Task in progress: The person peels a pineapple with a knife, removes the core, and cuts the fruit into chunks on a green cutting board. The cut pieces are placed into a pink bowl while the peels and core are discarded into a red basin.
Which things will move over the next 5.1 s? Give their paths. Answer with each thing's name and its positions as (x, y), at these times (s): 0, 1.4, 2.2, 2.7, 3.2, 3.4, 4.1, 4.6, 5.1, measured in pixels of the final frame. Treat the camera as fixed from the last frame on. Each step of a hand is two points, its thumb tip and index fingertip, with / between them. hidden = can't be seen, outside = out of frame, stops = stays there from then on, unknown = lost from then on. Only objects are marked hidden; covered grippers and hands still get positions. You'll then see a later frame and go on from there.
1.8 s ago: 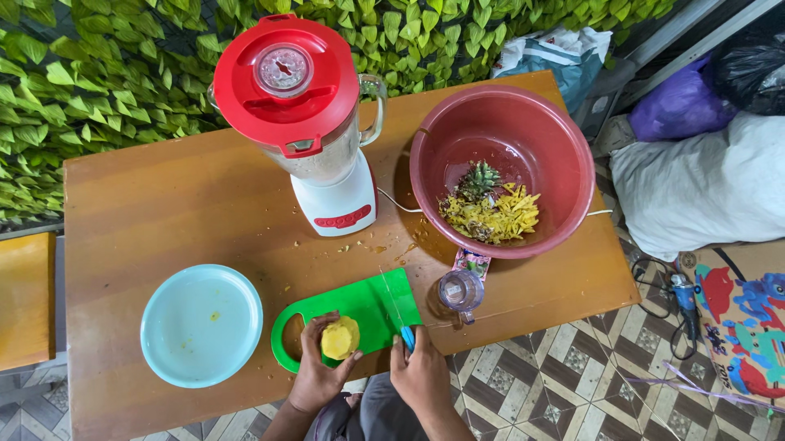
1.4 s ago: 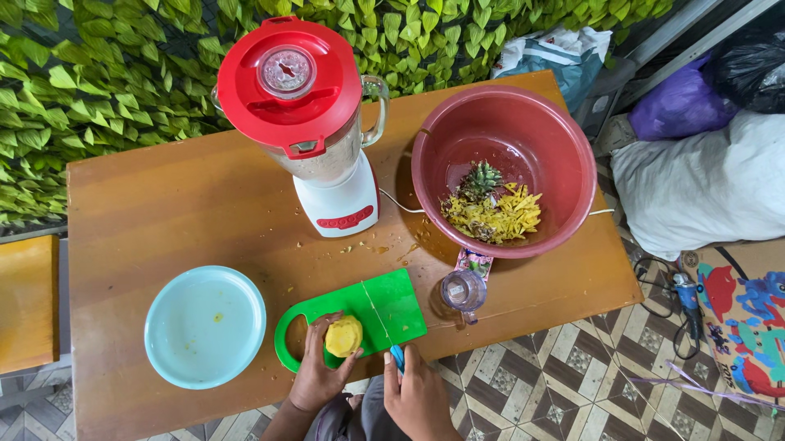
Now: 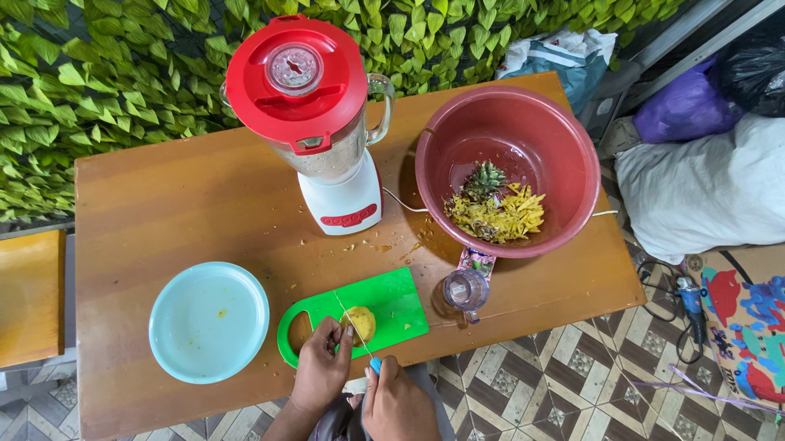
right hand: (370, 371)/(385, 375) (363, 374)/(380, 374) (371, 389)/(390, 383) (365, 383)/(384, 377) (364, 383)/(385, 370) (369, 385)/(387, 385) (362, 373)/(380, 377) stops

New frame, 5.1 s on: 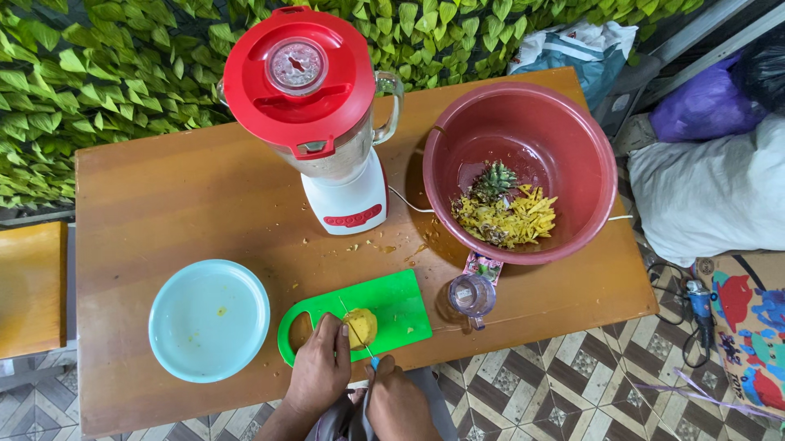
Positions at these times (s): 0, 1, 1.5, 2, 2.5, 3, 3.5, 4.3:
blue-handled knife: (367, 348) (371, 362) (387, 378) (378, 370) (377, 363) (374, 359) (371, 357) (377, 374)
left hand: (344, 331)/(339, 331) (373, 355)/(357, 320) (379, 356)/(362, 321) (379, 358)/(361, 323) (378, 353)/(359, 319) (377, 351)/(357, 317) (375, 355)/(354, 315) (377, 344)/(371, 326)
right hand: (369, 373)/(386, 377) (367, 382)/(387, 376) (383, 394)/(405, 395) (372, 382)/(392, 380) (374, 377)/(391, 376) (374, 373)/(389, 369) (377, 377)/(387, 367) (369, 381)/(390, 378)

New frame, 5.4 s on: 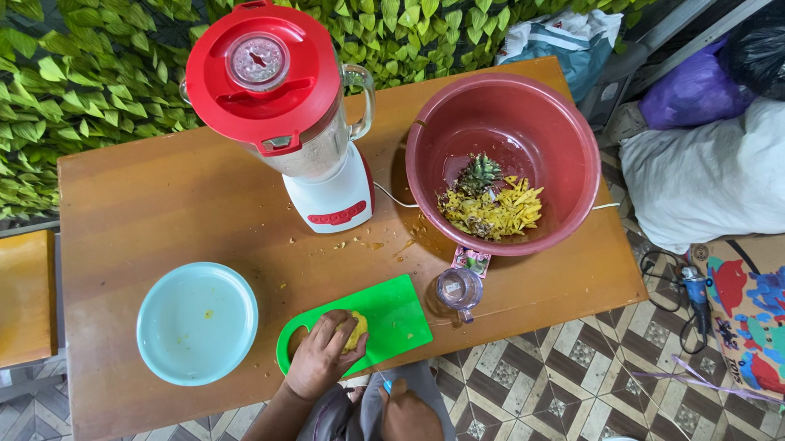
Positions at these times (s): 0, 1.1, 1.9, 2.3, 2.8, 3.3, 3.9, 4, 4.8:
blue-handled knife: (383, 379) (394, 315) stops
peeled pineapple piece: (351, 331) (324, 349) (311, 367) (324, 350) (322, 341) (327, 320) (323, 327) (327, 321) (327, 321)
peeled pineapple piece: hidden hidden (324, 344) (361, 331) (353, 329) (354, 320) (356, 323) (361, 318) (361, 318)
left hand: (363, 337)/(354, 319) (333, 370)/(306, 346) (330, 375)/(301, 339) (331, 376)/(313, 345) (334, 365)/(304, 336) (337, 347)/(309, 319) (335, 358)/(306, 326) (331, 360)/(304, 327) (248, 384)/(249, 380)
right hand: (383, 392)/(401, 394) (399, 337)/(412, 325) (352, 353)/(339, 317) (369, 351)/(382, 332) (356, 346)/(367, 336) (357, 337)/(367, 329) (361, 343)/(383, 325) (361, 345)/(382, 326) (303, 366)/(306, 359)

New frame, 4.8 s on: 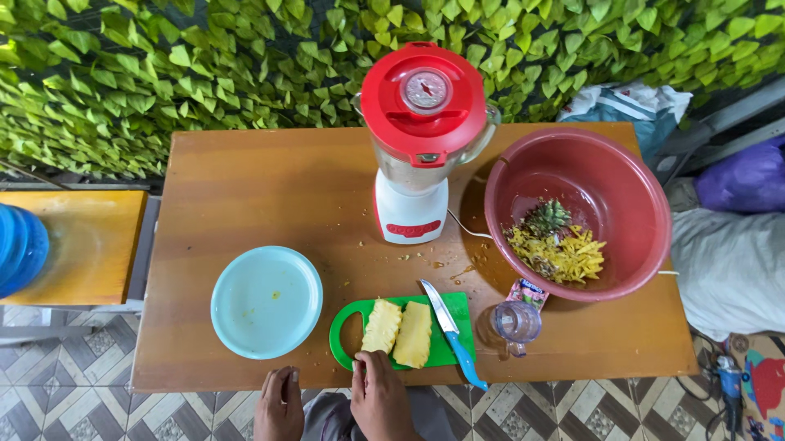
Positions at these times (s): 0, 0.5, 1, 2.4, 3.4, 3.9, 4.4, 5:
light blue bowl: (266, 303) (266, 303) (268, 308) (251, 207) (247, 194) (247, 201) stops
left hand: (294, 373)/(294, 369) (264, 378)/(262, 374) (233, 354)/(219, 343) (217, 240)/(218, 239) (206, 231)/(214, 233) (250, 318)/(248, 308) (311, 374)/(310, 369) (355, 383)/(348, 362)
right hand: (355, 365)/(358, 359) (327, 365)/(332, 361) (310, 346)/(325, 323) (285, 236)/(302, 216) (280, 225)/(301, 209) (303, 316)/(318, 298) (390, 386)/(395, 377) (440, 378)/(455, 362)

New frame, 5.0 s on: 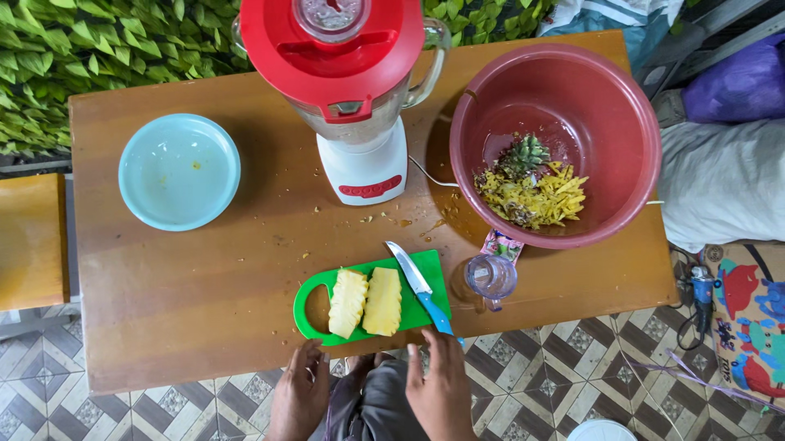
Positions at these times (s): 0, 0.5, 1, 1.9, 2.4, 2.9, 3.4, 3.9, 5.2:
pink bowl: hidden hidden hidden hidden hidden hidden (432, 350) (428, 364) (241, 356)
left hand: (327, 361)/(317, 340) (345, 378)/(342, 369) (378, 369)/(375, 369) (395, 349)/(390, 342) (391, 350)/(387, 344) (392, 367)/(394, 350) (392, 348)/(388, 340) (393, 373)/(388, 375) (213, 390)/(224, 399)
right hand: (412, 347)/(426, 329) (411, 380)/(419, 369) (443, 365)/(448, 360) (437, 348)/(430, 331) (437, 337)/(430, 323) (440, 330)/(440, 321) (449, 351)/(455, 350) (462, 370)/(463, 367) (303, 362)/(301, 342)

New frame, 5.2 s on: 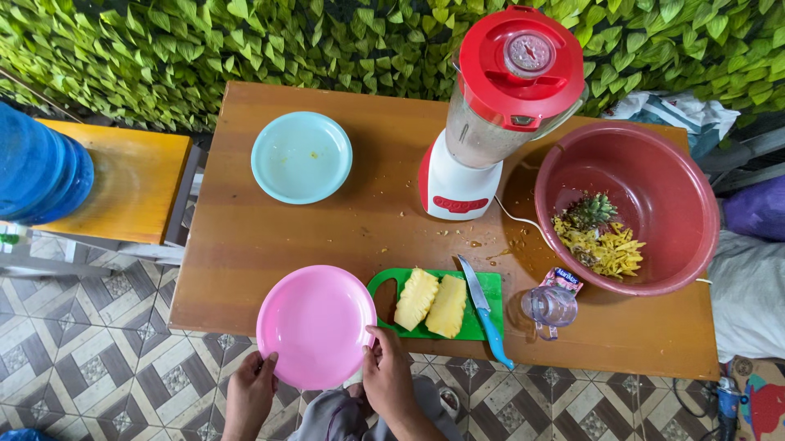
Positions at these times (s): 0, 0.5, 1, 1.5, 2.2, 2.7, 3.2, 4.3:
peeled pineapple piece: (416, 299) (416, 299) (416, 299) (416, 299) (421, 298) (416, 292) (342, 285) (290, 282)
pink bowl: (316, 327) (300, 291) (303, 286) stops
left hand: (274, 355)/(278, 368) (263, 318)/(265, 335) (266, 316)/(262, 318) (278, 354)/(282, 356) (429, 320)/(397, 289) (410, 326)/(393, 289) (351, 318)/(323, 283) (314, 318)/(283, 285)
right hand: (366, 350)/(369, 330) (345, 324)/(351, 301) (364, 343)/(369, 325) (486, 355)/(500, 342) (459, 331)/(469, 314) (425, 292)/(436, 280) (352, 279)/(361, 265) (385, 314)/(393, 296)

